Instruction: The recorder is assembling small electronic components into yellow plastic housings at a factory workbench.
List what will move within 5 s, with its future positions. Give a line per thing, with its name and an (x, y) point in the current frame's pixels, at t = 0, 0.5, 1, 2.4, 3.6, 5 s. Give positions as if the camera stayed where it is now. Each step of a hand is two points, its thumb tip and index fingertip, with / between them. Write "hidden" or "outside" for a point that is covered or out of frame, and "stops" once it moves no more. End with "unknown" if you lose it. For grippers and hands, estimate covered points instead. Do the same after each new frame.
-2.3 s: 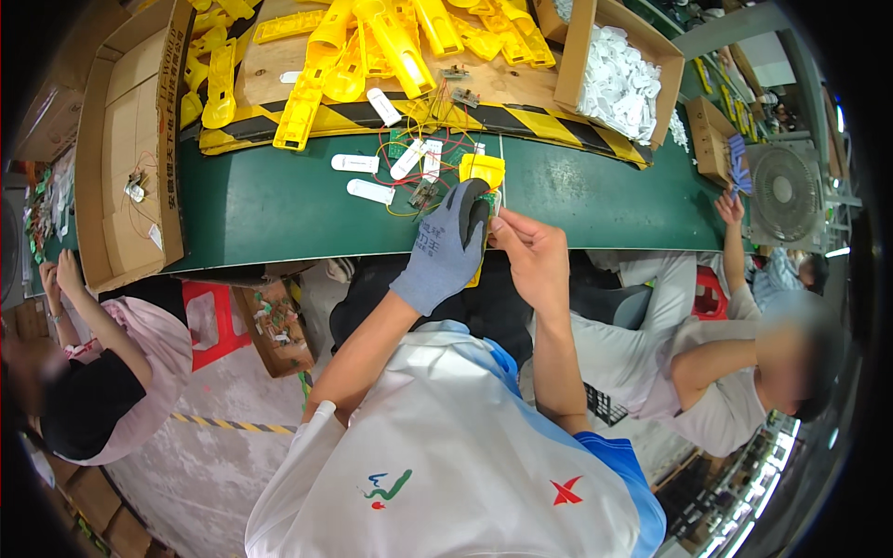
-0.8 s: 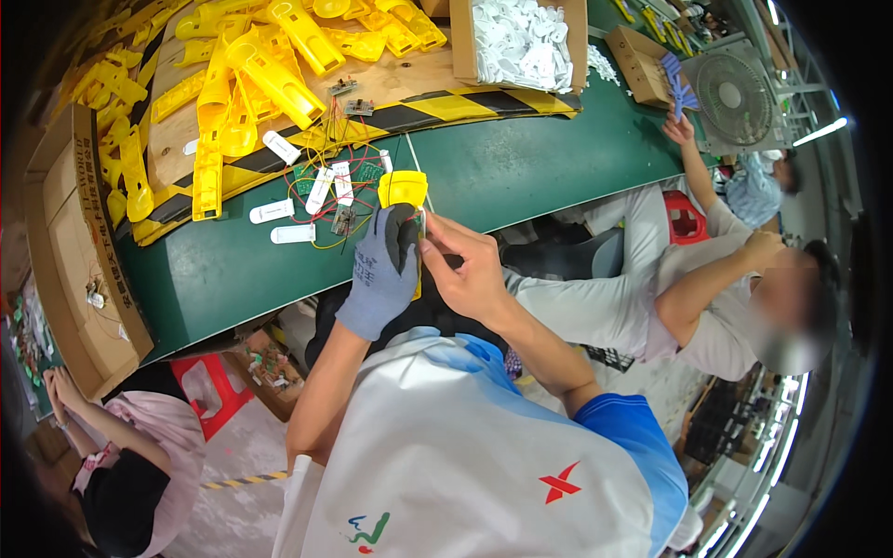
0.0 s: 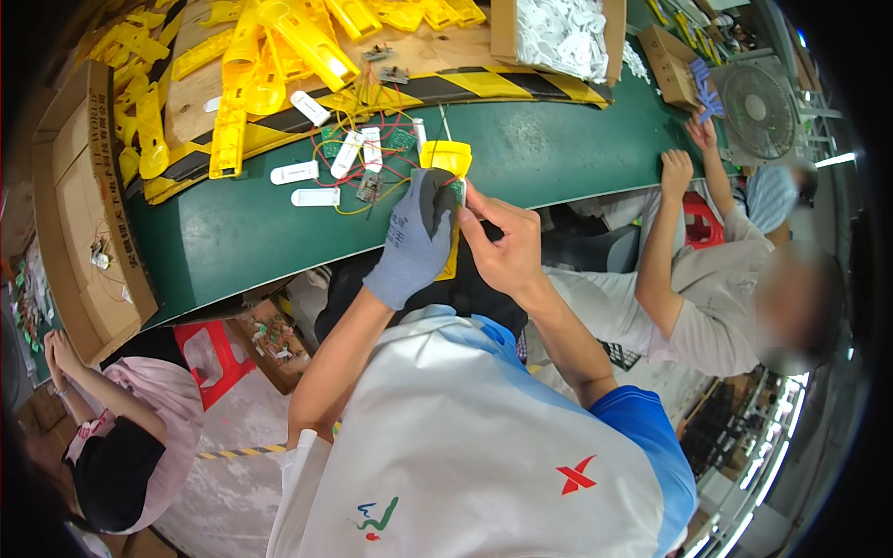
yellow plastic housing: (446, 202) (615, 162) (744, 224) stops
yellow plastic housing: (229, 133) (229, 133) (229, 133) (328, 195) (255, 181) (378, 197)
green circuit board with wires and white module: (416, 137) (416, 137) (416, 137) (408, 144) (422, 233) (390, 177)
left hand: (456, 204)/(451, 180) (412, 259)/(411, 208) (246, 156)/(195, 132) (352, 183)/(327, 158) (301, 189)/(249, 165) (377, 226)/(363, 165)
right hand: (465, 216)/(466, 181) (611, 155)/(616, 145) (454, 148)/(436, 130) (409, 157)/(411, 134) (436, 250)/(441, 225) (398, 159)/(403, 175)

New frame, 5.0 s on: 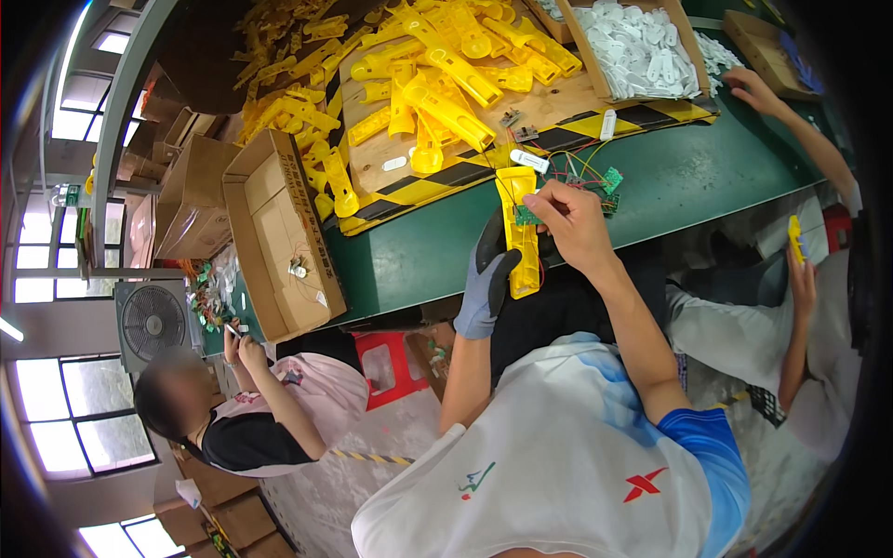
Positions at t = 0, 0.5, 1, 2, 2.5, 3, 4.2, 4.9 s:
yellow plastic housing: (520, 232) (530, 232) (537, 235) (536, 240) (538, 237) (542, 233) (530, 235) (544, 218)
left hand: (520, 254)/(509, 207) (522, 238)/(518, 208) (527, 232)/(530, 214) (519, 236)/(526, 228) (535, 226)/(535, 215) (535, 222)/(535, 213) (528, 225)/(515, 202) (537, 205)/(536, 186)
right hand: (528, 200)/(537, 212) (536, 197)/(547, 205) (536, 202)/(559, 209) (544, 217)/(548, 227) (547, 216)/(553, 228) (550, 214)/(552, 221) (661, 99)/(664, 103) (635, 114)/(633, 113)

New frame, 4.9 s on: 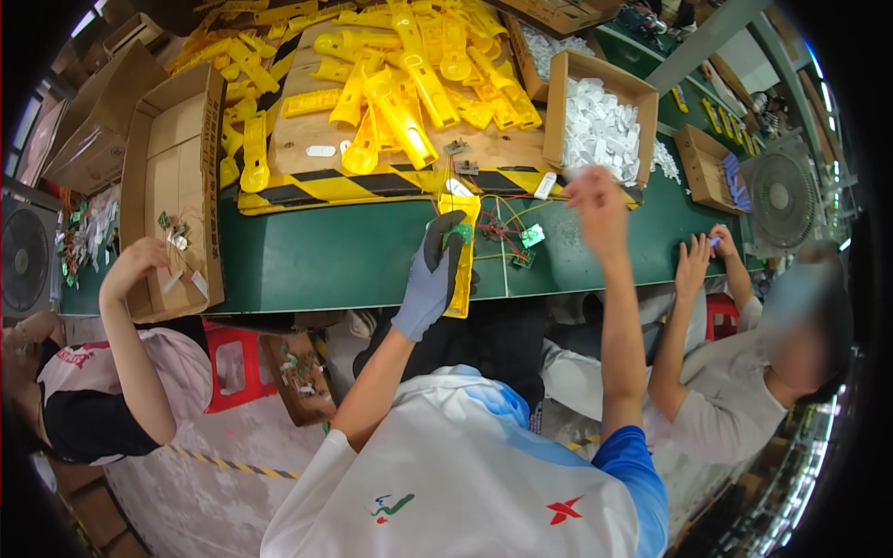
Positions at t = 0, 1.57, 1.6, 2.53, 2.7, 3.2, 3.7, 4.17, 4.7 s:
yellow plastic housing: (459, 251) (454, 252) (457, 252) (467, 249) (466, 250) (482, 243) (660, 246) (722, 292) (722, 292)
green circuit board with wires and white module: (459, 233) (469, 238) (472, 238) (472, 246) (466, 251) (461, 254) (656, 247) (650, 234) hidden
small white plastic piece: (571, 174) (482, 237) (485, 237) (484, 246) (479, 252) (475, 256) hidden hidden hidden
white oblong module with wired circuit board: (546, 186) (546, 186) (546, 186) (546, 186) (546, 186) (546, 186) (546, 186) (536, 177) (418, 152)
left hand: (459, 237)/(460, 219) (464, 254)/(465, 228) (465, 253)/(465, 227) (471, 256)/(466, 233) (464, 261)/(463, 242) (460, 266)/(460, 245) (491, 284)/(501, 237) (544, 197)/(531, 178) (437, 185)/(448, 173)
right hand: (579, 184)/(576, 182) (479, 254)/(478, 230) (480, 254)/(480, 230) (479, 264)/(482, 235) (475, 269)/(479, 238) (477, 282)/(486, 245) (631, 268)/(655, 252) (682, 284)/(691, 268) (638, 292)/(637, 271)

